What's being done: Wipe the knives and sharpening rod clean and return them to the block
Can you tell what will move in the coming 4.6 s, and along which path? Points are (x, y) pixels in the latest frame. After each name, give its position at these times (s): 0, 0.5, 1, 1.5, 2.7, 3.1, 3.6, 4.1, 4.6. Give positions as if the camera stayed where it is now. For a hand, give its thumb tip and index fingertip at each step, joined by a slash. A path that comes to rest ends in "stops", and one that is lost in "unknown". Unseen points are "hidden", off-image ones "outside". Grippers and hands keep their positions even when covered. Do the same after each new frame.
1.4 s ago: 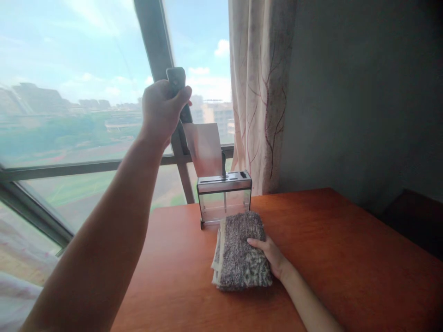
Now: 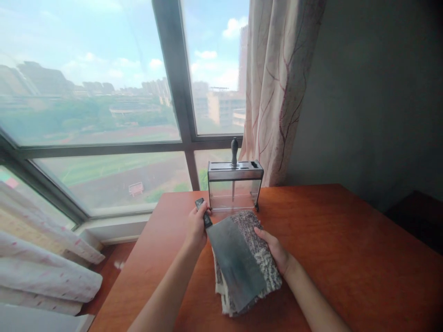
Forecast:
steel cleaver with black handle: (230, 255) (230, 259) (228, 266) (218, 254) (230, 270) (226, 267) (225, 265) (222, 259) (227, 265)
gray patterned fluffy towel: (252, 257) (259, 260) (253, 274) (254, 283) (255, 277) (254, 277) (257, 283) (256, 280) (259, 284)
left hand: (208, 202)/(208, 209) (205, 201)/(205, 209) (213, 202)/(215, 208) (198, 198)/(202, 203) (214, 207)/(217, 213) (210, 205)/(213, 210) (209, 204)/(211, 210) (204, 202)/(208, 208) (209, 205)/(213, 210)
right hand: (255, 229)/(240, 238) (255, 241)/(243, 234) (239, 253)/(233, 238) (237, 265)/(230, 250) (238, 250)/(233, 241) (237, 250)/(232, 240) (238, 258)/(232, 245) (237, 259)/(230, 243) (241, 260)/(232, 243)

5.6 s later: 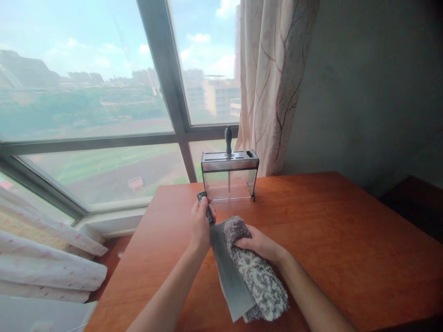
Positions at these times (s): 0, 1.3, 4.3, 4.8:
steel cleaver with black handle: (226, 259) (212, 209) (229, 214) (230, 196)
gray patterned fluffy towel: (255, 270) (246, 240) hidden (258, 231)
left hand: (206, 198)/(211, 202) (174, 197)/(179, 201) (189, 208)/(197, 205) (193, 206)/(199, 202)
right hand: (234, 246)/(227, 234) (250, 215)/(248, 213) unknown

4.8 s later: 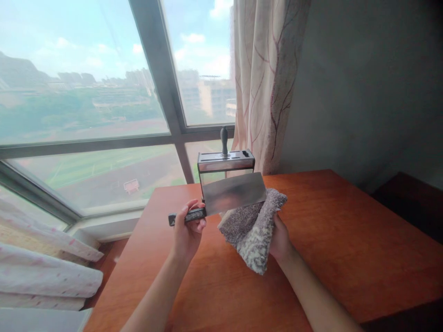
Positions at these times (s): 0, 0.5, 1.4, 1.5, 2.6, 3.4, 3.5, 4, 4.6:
steel cleaver with black handle: (227, 196) (244, 196) (252, 200) (254, 200) (235, 190) (249, 200) (252, 198) (247, 201) (251, 198)
gray patterned fluffy towel: (255, 230) (259, 217) (269, 212) (261, 215) (254, 216) (267, 212) (259, 216) (269, 211) (254, 217)
left hand: (190, 207)/(196, 203) (213, 215)/(220, 209) (222, 219)/(227, 217) (225, 221)/(230, 217) (206, 211)/(210, 207) (219, 216)/(224, 214) (223, 218)/(227, 215) (216, 215)/(221, 213) (223, 218)/(227, 214)
right hand: (271, 209)/(257, 208) (271, 204)/(264, 197) (277, 201)/(270, 195) (270, 203)/(263, 197) (259, 215)/(259, 205) (274, 203)/(269, 197) (265, 205)/(258, 201) (277, 201)/(272, 196) (259, 206)/(252, 202)

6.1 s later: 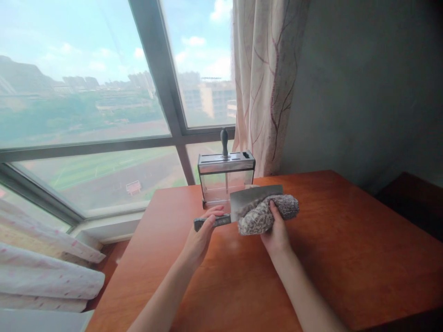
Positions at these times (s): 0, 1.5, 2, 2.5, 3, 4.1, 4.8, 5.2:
steel cleaver with black handle: (246, 200) (215, 211) (212, 210) (214, 213) (210, 222) (214, 232) (220, 243) (215, 234)
gray patterned fluffy towel: (266, 213) (256, 230) (249, 230) (256, 226) (243, 258) (237, 259) (243, 248) (239, 255)
left hand: (214, 216)/(222, 216) (185, 203)/(191, 208) (206, 209)/(206, 204) (206, 211)/(209, 210) (200, 204)/(206, 206) (212, 203)/(215, 211) (226, 215)/(220, 228) (214, 207)/(216, 215)
right hand: (269, 203)/(267, 200) (250, 223)/(250, 212) (243, 220)/(244, 213) (249, 218)/(250, 210) (234, 253)/(228, 231) (224, 251)/(223, 232) (231, 233)/(231, 219) (225, 246)/(225, 228)

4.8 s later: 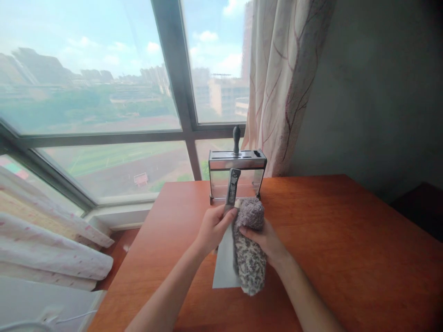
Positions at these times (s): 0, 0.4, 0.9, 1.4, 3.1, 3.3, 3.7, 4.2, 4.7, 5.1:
steel cleaver with black handle: (228, 239) (223, 230) (233, 240) (223, 228) (220, 233) (223, 238) (226, 240) (210, 217) (215, 200) (224, 202)
gray patterned fluffy towel: (251, 245) (246, 252) (255, 236) (253, 240) (242, 259) (246, 256) (247, 251) (243, 268) (251, 238) (257, 234)
left hand: (235, 211)/(229, 224) (223, 202)/(224, 211) (240, 217)/(235, 227) (217, 200)/(217, 211) (220, 203)/(220, 213) (229, 208)/(226, 219) (231, 210)/(230, 221) (200, 195)/(205, 201) (201, 195)/(204, 202) (213, 198)/(212, 214)
right hand: (240, 230)/(239, 216) (233, 242)/(232, 224) (249, 219)/(248, 211) (248, 223)/(247, 219) (233, 248)/(230, 229) (237, 233)/(235, 224) (238, 227)/(235, 221) (228, 251)/(225, 238) (253, 215)/(251, 214) (264, 214)/(255, 206)

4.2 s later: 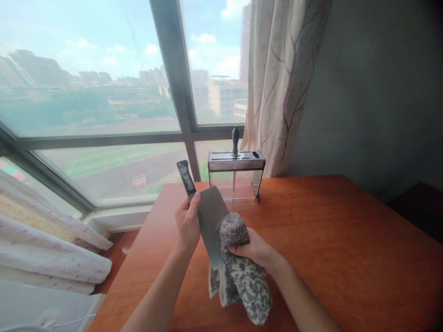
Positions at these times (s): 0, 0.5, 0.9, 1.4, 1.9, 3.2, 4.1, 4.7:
steel cleaver with black handle: (210, 218) (214, 201) (224, 203) (225, 202) (224, 202) (244, 204) (261, 193) (271, 198)
gray patterned fluffy towel: (242, 268) (250, 238) (256, 235) (257, 235) (258, 240) (275, 220) (277, 217) (263, 220)
left hand: (200, 196)/(204, 202) (200, 196)/(204, 203) (212, 198)/(211, 215) (210, 198)/(209, 215) (209, 198)/(210, 212) (234, 216)/(236, 224) (224, 209)/(233, 206) (242, 219)/(246, 216)
right hand: (228, 252)/(224, 238) (253, 216)/(250, 214) (263, 214)/(255, 207) (269, 214)/(256, 207) (278, 214)/(253, 211) (280, 207)/(275, 202) (301, 208)/(289, 198) (268, 208)/(259, 205)

